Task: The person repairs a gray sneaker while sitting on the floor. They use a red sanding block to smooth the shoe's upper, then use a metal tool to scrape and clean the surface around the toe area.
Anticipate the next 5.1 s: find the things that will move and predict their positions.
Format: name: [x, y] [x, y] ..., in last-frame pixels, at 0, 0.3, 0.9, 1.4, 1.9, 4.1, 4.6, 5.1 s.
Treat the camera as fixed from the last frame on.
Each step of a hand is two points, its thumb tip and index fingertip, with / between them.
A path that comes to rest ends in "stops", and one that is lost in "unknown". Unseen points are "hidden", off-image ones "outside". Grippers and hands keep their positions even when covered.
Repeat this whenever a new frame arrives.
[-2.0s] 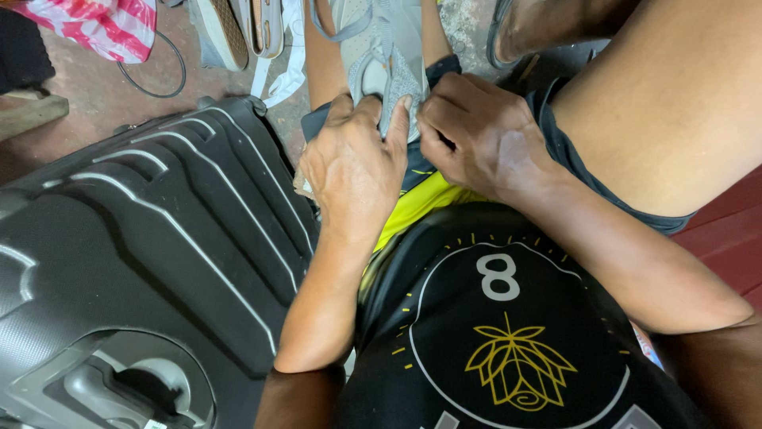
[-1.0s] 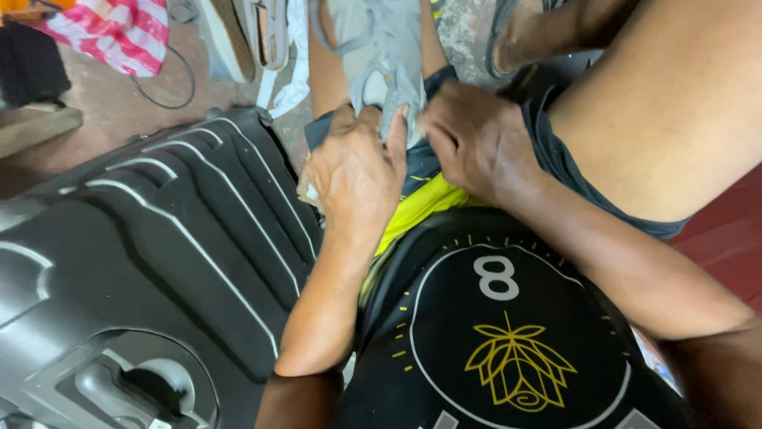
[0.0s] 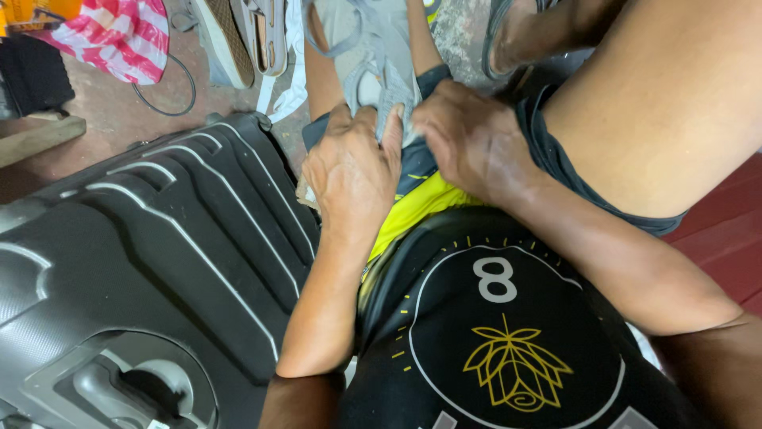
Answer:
gray lace-up sneaker: [379, 66] [384, 63] [380, 57] [371, 53] [367, 13] hidden hidden hidden
left hand: [398, 112]/[374, 125] [400, 114]/[374, 125] [396, 115]/[372, 125] [394, 114]/[368, 128] [391, 115]/[367, 121] outside [521, 6]/[521, 35] outside/[507, 3]
right hand: [417, 124]/[423, 119] [421, 133]/[422, 130] [413, 136]/[419, 135] [423, 123]/[428, 115] [407, 160]/[408, 154] outside unknown

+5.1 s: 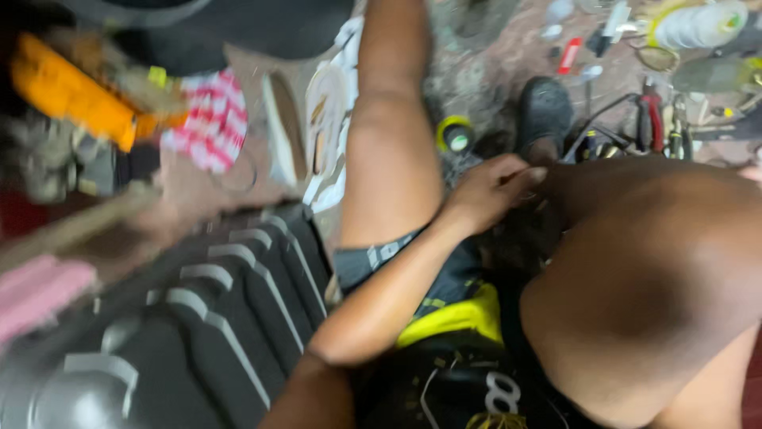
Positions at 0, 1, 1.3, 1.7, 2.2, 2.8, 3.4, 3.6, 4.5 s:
small plastic bottle with label: [551, 32] [534, 65] [546, 80] [570, 97] [562, 104] [552, 114] [521, 104] [515, 84] [529, 42]
small whitish cleaning wad: hidden [611, 134] [601, 123] [586, 95] [570, 98] [558, 107] [570, 106] [574, 109] hidden
left hand: [536, 175]/[527, 185] [531, 81]/[527, 55] [546, 94]/[535, 80] [569, 119]/[552, 102] [566, 120]/[544, 105] [561, 123]/[538, 118] [533, 115]/[524, 91] [517, 95]/[518, 65] [244, 131]/[246, 134]
right hand: outside/[756, 138] [617, 130]/[608, 128] [608, 122]/[602, 117] [587, 93]/[580, 90] [574, 98]/[565, 95] [564, 104]/[553, 105] [571, 102]/[565, 98] [573, 104]/[570, 99] [618, 153]/[617, 154]

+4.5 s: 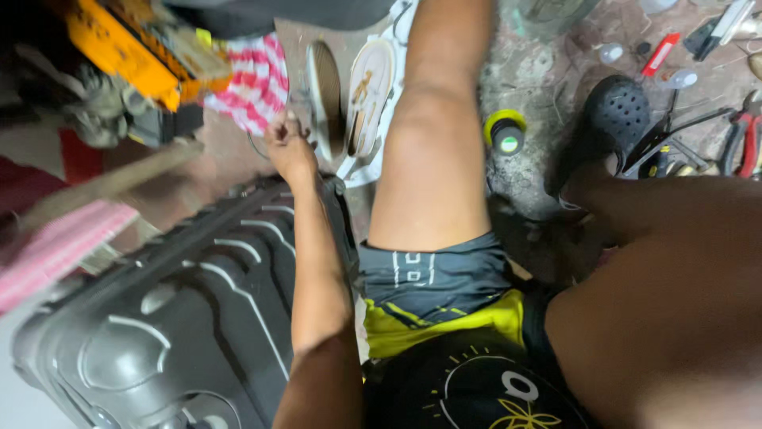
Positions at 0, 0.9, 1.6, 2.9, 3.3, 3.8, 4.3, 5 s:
gray lace-up sneaker: [325, 101] [330, 133] [384, 262] [432, 298] [435, 289] [438, 278] [425, 250] [423, 245]
small whitish cleaning wad: hidden hidden [449, 248] [536, 258] [543, 242] [553, 227] [539, 280] [543, 278]
left hand: [290, 102]/[291, 103] [320, 146]/[331, 143] [409, 308]/[392, 303] [493, 352]/[458, 355] [502, 342]/[453, 341] [507, 333]/[461, 331] [521, 292]/[482, 279] [529, 289]/[492, 278]
right hand: [666, 207]/[664, 207] [658, 243]/[653, 243] [462, 263]/[463, 258] [541, 271]/[539, 252] [545, 253]/[544, 237] [557, 240]/[559, 227] [541, 285]/[547, 280] [544, 276]/[557, 288]

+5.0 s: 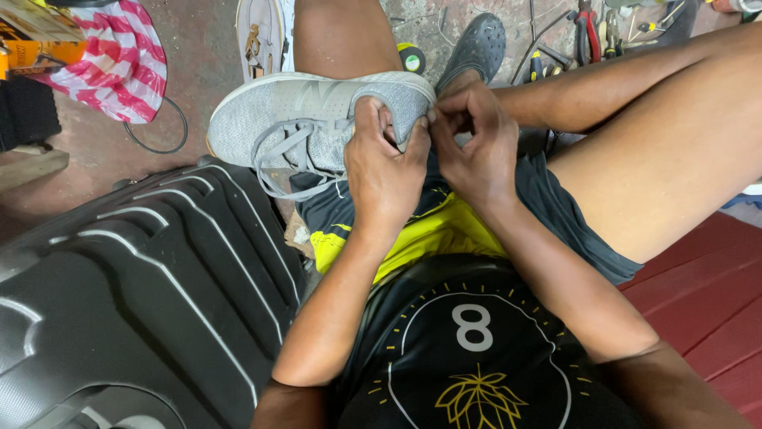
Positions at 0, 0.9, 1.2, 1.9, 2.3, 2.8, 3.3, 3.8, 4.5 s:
gray lace-up sneaker: [319, 123] [324, 124] [322, 126] [321, 118] [316, 122] [335, 109] [338, 109] [340, 95] [328, 77]
small whitish cleaning wad: [432, 111] [448, 111] [429, 114] [436, 98] [405, 116] [455, 53] [413, 94] [422, 93] [419, 116]
left hand: [422, 120]/[388, 120] [414, 121]/[377, 128] [419, 123]/[383, 127] [388, 115]/[353, 100] [398, 111]/[363, 91] [417, 169]/[386, 153] [399, 146]/[392, 183] [409, 142]/[388, 174] [399, 127]/[384, 161]
right hand: [433, 110]/[446, 114] [452, 116]/[463, 112] [430, 113]/[446, 114] [444, 100]/[449, 97] [411, 116]/[426, 109] [464, 51]/[471, 48] [416, 90]/[425, 86] [423, 80]/[433, 76] [412, 124]/[416, 106]

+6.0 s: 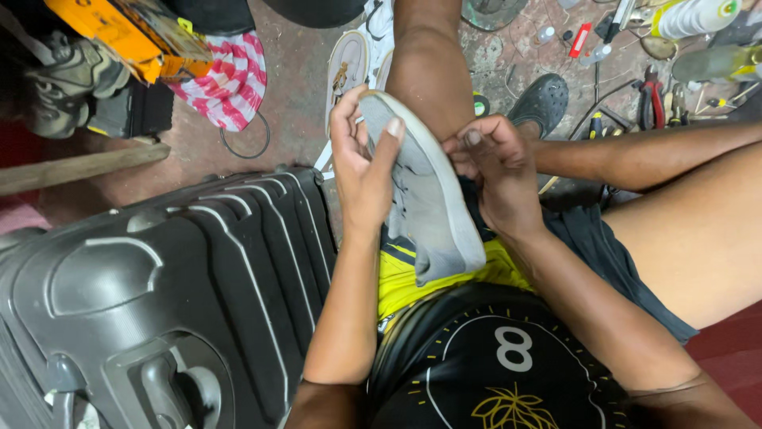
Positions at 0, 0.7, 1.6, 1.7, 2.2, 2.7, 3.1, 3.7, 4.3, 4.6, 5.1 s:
gray lace-up sneaker: [423, 191] [431, 231] [435, 237] [439, 237] [438, 232] [437, 226] [445, 219] [456, 219] [459, 218] [457, 216] [458, 210]
small whitish cleaning wad: hidden hidden hidden hidden hidden hidden hidden [524, 167] [505, 159] [500, 156] [513, 160]
left hand: [396, 128]/[362, 89] [428, 190]/[381, 148] [404, 191]/[380, 155] [406, 190]/[383, 156] [421, 195]/[395, 156] [416, 178]/[390, 152] [430, 158]/[394, 126] [452, 161]/[411, 124] [460, 160]/[420, 115] [464, 164]/[416, 118] [470, 157]/[430, 117]
right hand: [469, 125]/[463, 129] [475, 165]/[470, 164] [486, 178]/[476, 177] [484, 178]/[476, 174] [483, 180]/[474, 177] [476, 177]/[471, 174] [476, 171]/[472, 167] [511, 171]/[520, 155] [515, 162]/[519, 150] [510, 159]/[515, 149] [504, 168]/[520, 156]

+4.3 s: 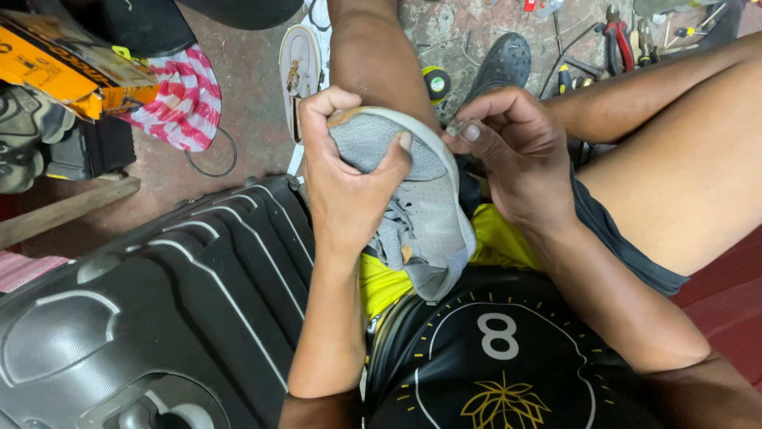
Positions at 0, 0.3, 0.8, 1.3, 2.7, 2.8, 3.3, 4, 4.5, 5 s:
gray lace-up sneaker: [417, 200] [415, 197] [415, 192] [416, 188] [423, 194] [424, 196] [429, 201] stops
small whitish cleaning wad: [456, 129] [452, 126] [462, 129] hidden hidden hidden [435, 119] [421, 120] hidden hidden
left hand: [407, 138]/[353, 98] [413, 141]/[352, 102] [418, 133]/[367, 97] [419, 127]/[372, 93] [429, 129]/[394, 92] [428, 131]/[393, 94] [433, 137]/[400, 98] [443, 151]/[406, 100] [442, 142]/[407, 107] [425, 137]/[394, 100]
right hand: [467, 130]/[468, 117] [462, 127]/[465, 116] [456, 139]/[469, 123] [445, 155]/[448, 135] [463, 148]/[464, 141] [463, 155]/[465, 146] [440, 118]/[450, 111] [432, 118]/[424, 107] [472, 140]/[457, 122] [469, 149]/[473, 139]

